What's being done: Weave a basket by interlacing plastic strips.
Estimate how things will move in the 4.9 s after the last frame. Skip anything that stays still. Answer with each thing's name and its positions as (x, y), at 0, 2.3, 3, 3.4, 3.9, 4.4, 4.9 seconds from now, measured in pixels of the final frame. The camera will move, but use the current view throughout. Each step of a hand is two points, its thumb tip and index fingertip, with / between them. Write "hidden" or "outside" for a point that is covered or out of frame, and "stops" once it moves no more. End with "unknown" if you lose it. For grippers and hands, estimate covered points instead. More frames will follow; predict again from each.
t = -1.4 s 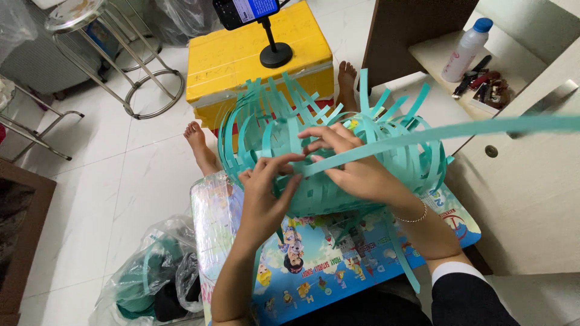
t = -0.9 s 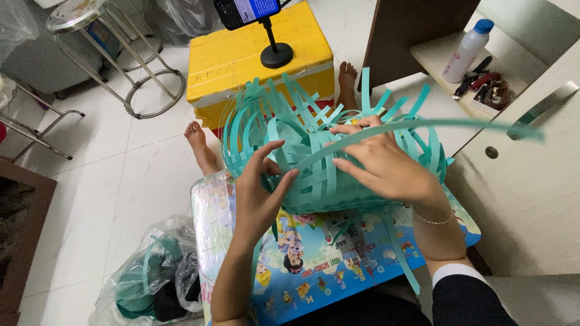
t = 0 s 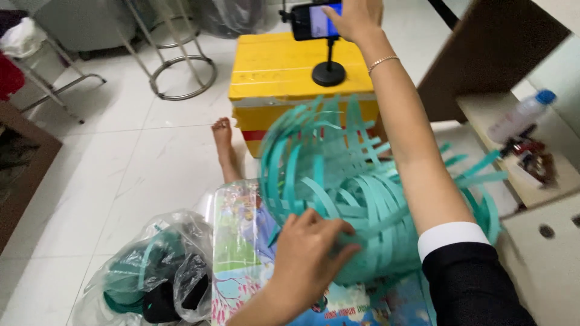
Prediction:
teal woven plastic basket: (367, 206) (377, 211) (391, 214) stops
left hand: (359, 247)/(348, 234) (365, 245)/(353, 235) (367, 235)/(358, 227) (361, 239)/(353, 230) (362, 227)/(353, 224) (356, 228)/(364, 219) (357, 225)/(366, 218)
right hand: (322, 6)/outside (368, 40)/(382, 45) outside outside (397, 273)/(377, 255) (386, 196)/(393, 190) (386, 202)/(376, 190)

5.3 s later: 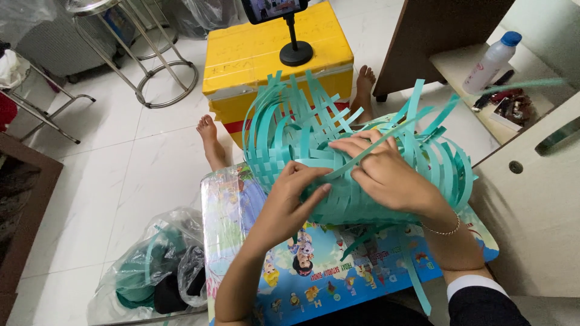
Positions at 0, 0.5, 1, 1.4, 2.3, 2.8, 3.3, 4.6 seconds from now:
left hand: (326, 186)/(332, 171) (330, 181)/(341, 168) (335, 177)/(340, 166) (332, 176)/(329, 155) (334, 177)/(335, 163) (323, 169)/(309, 148) (317, 168)/(320, 165) (341, 184)/(342, 170)
right hand: (357, 168)/(332, 149) (342, 161)/(332, 137) (337, 161)/(340, 127) (355, 155)/(347, 130) (338, 150)/(354, 154) (350, 151)/(355, 140) (391, 173)/(391, 160) (360, 137)/(366, 134)

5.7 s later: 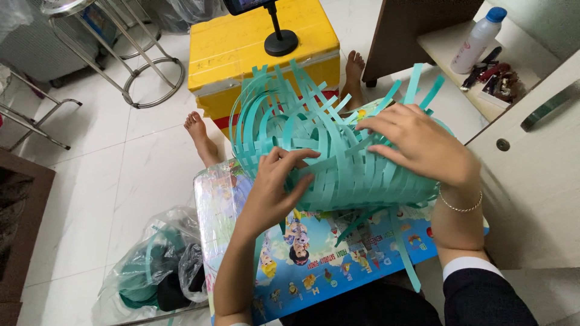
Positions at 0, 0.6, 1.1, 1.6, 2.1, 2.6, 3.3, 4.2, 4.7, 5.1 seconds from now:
left hand: (309, 177)/(317, 156) (302, 166)/(310, 151) (298, 166)/(306, 148) (298, 167)/(306, 151) (297, 165)/(305, 149) (297, 167)/(305, 153) (290, 159)/(307, 150) (318, 183)/(310, 156) (322, 182)/(317, 162) (324, 189)/(315, 169)
right hand: (371, 149)/(363, 132) (392, 122)/(387, 107) (414, 155)/(407, 120) (426, 133)/(412, 126) (437, 133)/(411, 115) (429, 132)/(412, 108) (419, 199)/(447, 155) (394, 211)/(441, 189) (395, 205)/(444, 190) (394, 200)/(442, 187)

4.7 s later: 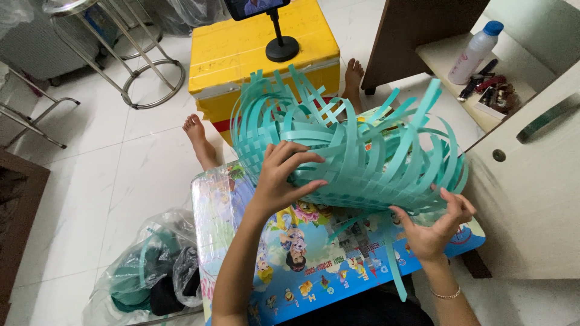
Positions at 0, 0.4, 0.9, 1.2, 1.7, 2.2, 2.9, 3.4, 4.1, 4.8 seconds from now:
teal woven plastic basket: (348, 152) (352, 150) (354, 141) (347, 134) (310, 158) (307, 158) (307, 158) (311, 155) (310, 161) (310, 163)
left hand: (327, 179)/(323, 159) (328, 186)/(320, 166) (318, 177)/(307, 157) (298, 168)/(278, 155) (251, 129)/(256, 127) (260, 134)/(266, 134) (261, 132)/(268, 123) (286, 138)/(285, 122) (291, 163)/(294, 140) (292, 160)/(289, 161)
right hand: (396, 205)/(444, 190) (396, 200)/(442, 187) (404, 180)/(440, 174) (398, 137)/(424, 121) (346, 118)/(346, 105) (309, 176)/(306, 128) (309, 173)/(306, 120) (313, 156)/(321, 119) (310, 183)/(313, 133) (307, 188)/(309, 142)

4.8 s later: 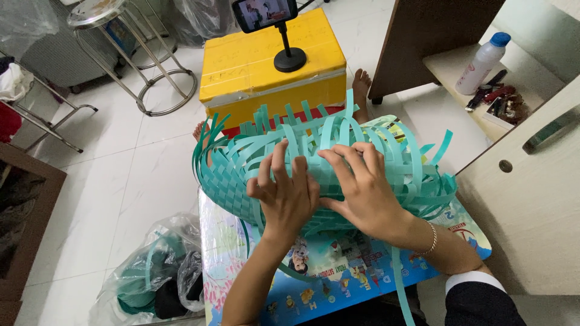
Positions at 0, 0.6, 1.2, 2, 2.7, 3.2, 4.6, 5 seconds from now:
teal woven plastic basket: (321, 174) (319, 174) (320, 168) (320, 163) (306, 165) (311, 159) (286, 178) (283, 176)
left hand: (303, 171)/(300, 171) (307, 163)/(299, 167) (291, 160)/(275, 131) (251, 150)/(248, 127) (288, 168)/(281, 136) (312, 170)/(313, 143) (306, 176)/(297, 157) (299, 175)/(290, 157)
right hand: (317, 199)/(320, 153) (315, 195)/(314, 153) (318, 179)/(321, 144) (324, 166)/(325, 132) (347, 167)/(335, 127) (353, 164)/(339, 125) (381, 152)/(383, 153) (388, 153)/(385, 153)

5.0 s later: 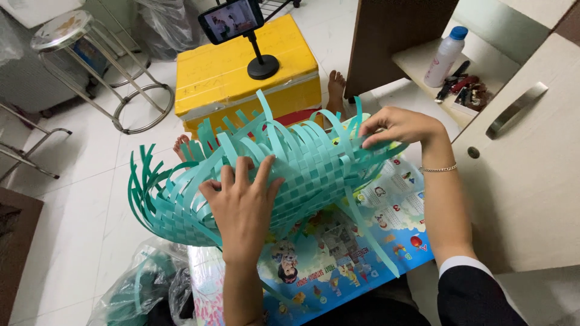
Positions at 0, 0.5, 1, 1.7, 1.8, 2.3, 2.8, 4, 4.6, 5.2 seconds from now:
teal woven plastic basket: (265, 179) (264, 178) (263, 178) (265, 178) (265, 179) (270, 178) (278, 180) (284, 180) (285, 180) (279, 181)
left hand: (279, 177)/(268, 160) (273, 179)/(265, 164) (273, 180)/(266, 167) (268, 178)/(263, 164) (272, 179)/(265, 165) (276, 182)/(273, 169) (287, 192)/(285, 180) (280, 208)/(297, 195) (222, 201)/(230, 182) (232, 201)/(240, 188)
right hand: (364, 147)/(361, 148) (367, 138)/(364, 145) (354, 119)/(345, 130) (335, 139)/(329, 140) (338, 139)/(335, 141) (352, 144)/(360, 151) (367, 144)/(364, 148) (314, 224)/(320, 187) (317, 224)/(326, 199) (320, 224)/(326, 200)

